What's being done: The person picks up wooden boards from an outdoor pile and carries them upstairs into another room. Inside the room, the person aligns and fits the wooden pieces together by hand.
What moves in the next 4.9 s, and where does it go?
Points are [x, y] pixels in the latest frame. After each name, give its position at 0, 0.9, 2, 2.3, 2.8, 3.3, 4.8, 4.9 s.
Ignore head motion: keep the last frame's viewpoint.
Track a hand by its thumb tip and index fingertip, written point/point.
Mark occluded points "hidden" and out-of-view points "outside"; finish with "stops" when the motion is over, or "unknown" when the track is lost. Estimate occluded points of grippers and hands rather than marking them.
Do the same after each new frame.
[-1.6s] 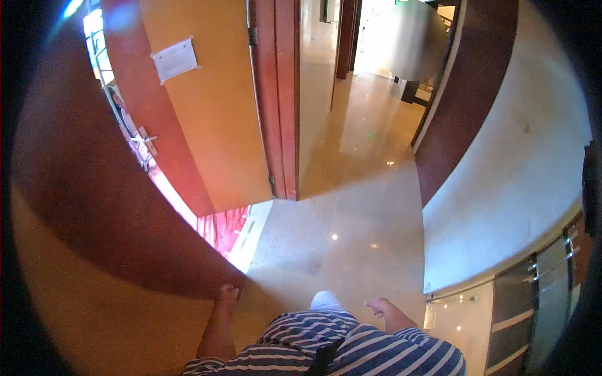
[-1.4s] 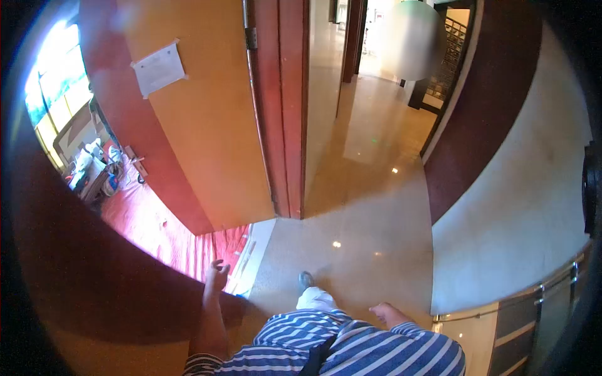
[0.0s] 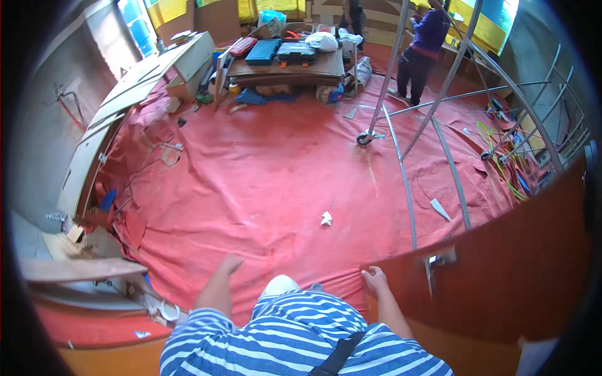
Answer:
left hand: [244, 257]/[240, 256] [311, 65]/[308, 66] [379, 41]/[376, 40] [370, 45]/[364, 45] [372, 27]/[368, 27] [360, 28]/[355, 29] [287, 21]/[285, 22] [280, 19]/[277, 21]
right hand: [364, 271]/[373, 267] [366, 140]/[370, 149] [406, 86]/[408, 91] [423, 64]/[427, 68] [413, 48]/[416, 52] [394, 30]/[396, 31] [315, 14]/[317, 15] [315, 15]/[316, 16]

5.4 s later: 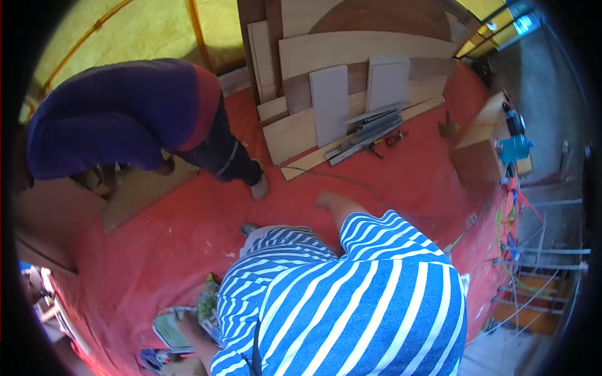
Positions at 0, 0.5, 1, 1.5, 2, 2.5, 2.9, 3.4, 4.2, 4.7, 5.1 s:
left hand: [187, 310]/[179, 309] [160, 309]/[153, 302] [128, 321]/[130, 323] [141, 337]/[146, 341] [95, 342]/[99, 346] [94, 338]/[98, 341] [81, 342]/[83, 343] [68, 329]/[70, 330] unknown
right hand: [313, 203]/[315, 203] [223, 223]/[228, 221] [145, 238]/[149, 237] [81, 246]/[83, 244] [72, 278]/[72, 276] [61, 282]/[62, 280] [56, 291]/[56, 290] [55, 288]/[56, 286] [44, 284]/[45, 283] [34, 262]/[35, 262] [31, 243]/[32, 242]

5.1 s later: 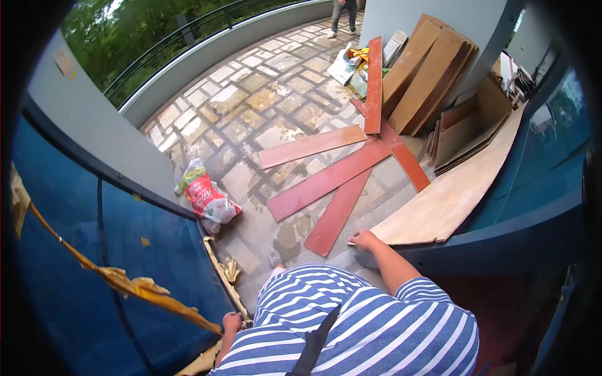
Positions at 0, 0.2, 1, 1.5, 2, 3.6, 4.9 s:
left hand: [240, 315]/[236, 313] [210, 240]/[207, 240] [232, 117]/[230, 121] [305, 29]/[304, 30] [303, 13]/[300, 14] outside outside
right hand: [349, 240]/[355, 236] [345, 236]/[351, 241] [338, 99]/[341, 105] [339, 88]/[340, 93] [339, 32]/[341, 35] [375, 18]/[374, 20] [403, 20]/[403, 21]

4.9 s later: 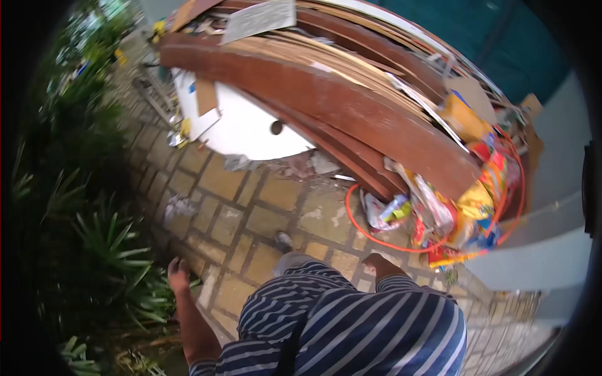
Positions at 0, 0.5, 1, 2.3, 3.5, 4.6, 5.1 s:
left hand: [183, 261]/[179, 258] [144, 186]/[143, 186] [116, 126]/[115, 128] [105, 77]/[105, 77] [114, 64]/[114, 65] [125, 49]/[124, 50] [135, 44]/[134, 45]
right hand: [368, 268]/[363, 264] [249, 148]/[254, 151] [212, 148]/[216, 154] [126, 56]/[129, 54] [148, 65]/[150, 65] [142, 46]/[143, 47] [150, 34]/[150, 35]

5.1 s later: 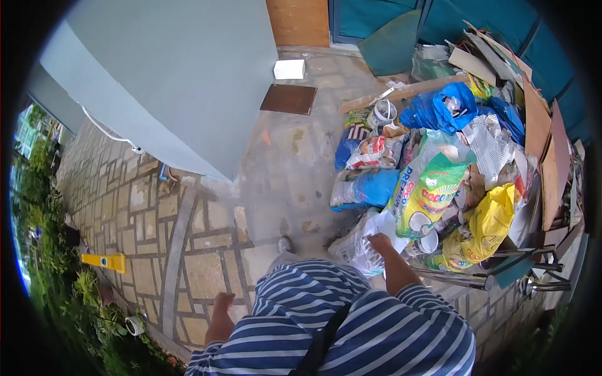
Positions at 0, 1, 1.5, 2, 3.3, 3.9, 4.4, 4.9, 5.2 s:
long wooden board with white metal bracket: [404, 92] [404, 92] [421, 96] [415, 94] [384, 48] [398, 72] [355, 91] [323, 148] [304, 207]
left hand: [234, 295]/[231, 300] [360, 73]/[358, 70] [388, 92]/[383, 92] [380, 84]/[379, 86] [366, 40]/[364, 42] [366, 51]/[364, 53] [344, 72]/[346, 73] [337, 100]/[341, 105] [354, 134]/[354, 144]
right hand: [367, 237]/[370, 241] [371, 156]/[368, 161] [277, 151]/[277, 158] [325, 120]/[319, 124] [403, 48]/[402, 51] [396, 64]/[402, 72] [356, 87]/[363, 100] [304, 182]/[315, 196] [260, 278]/[270, 286]

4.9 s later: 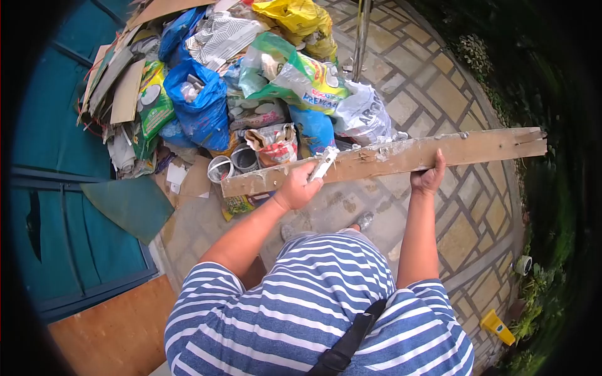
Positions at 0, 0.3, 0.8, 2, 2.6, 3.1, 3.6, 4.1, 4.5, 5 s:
long wooden board with white metal bracket: [395, 157] [455, 142] [491, 96] [489, 20] outside outside outside outside outside outside
left hand: [319, 179]/[319, 173] [392, 115]/[394, 116] [444, 41]/[447, 48] outside outside outside outside outside outside outside
right hand: [441, 150]/[436, 139] [494, 148]/[488, 142] [528, 130]/[519, 129] [525, 38]/[519, 34] outside outside outside outside outside outside

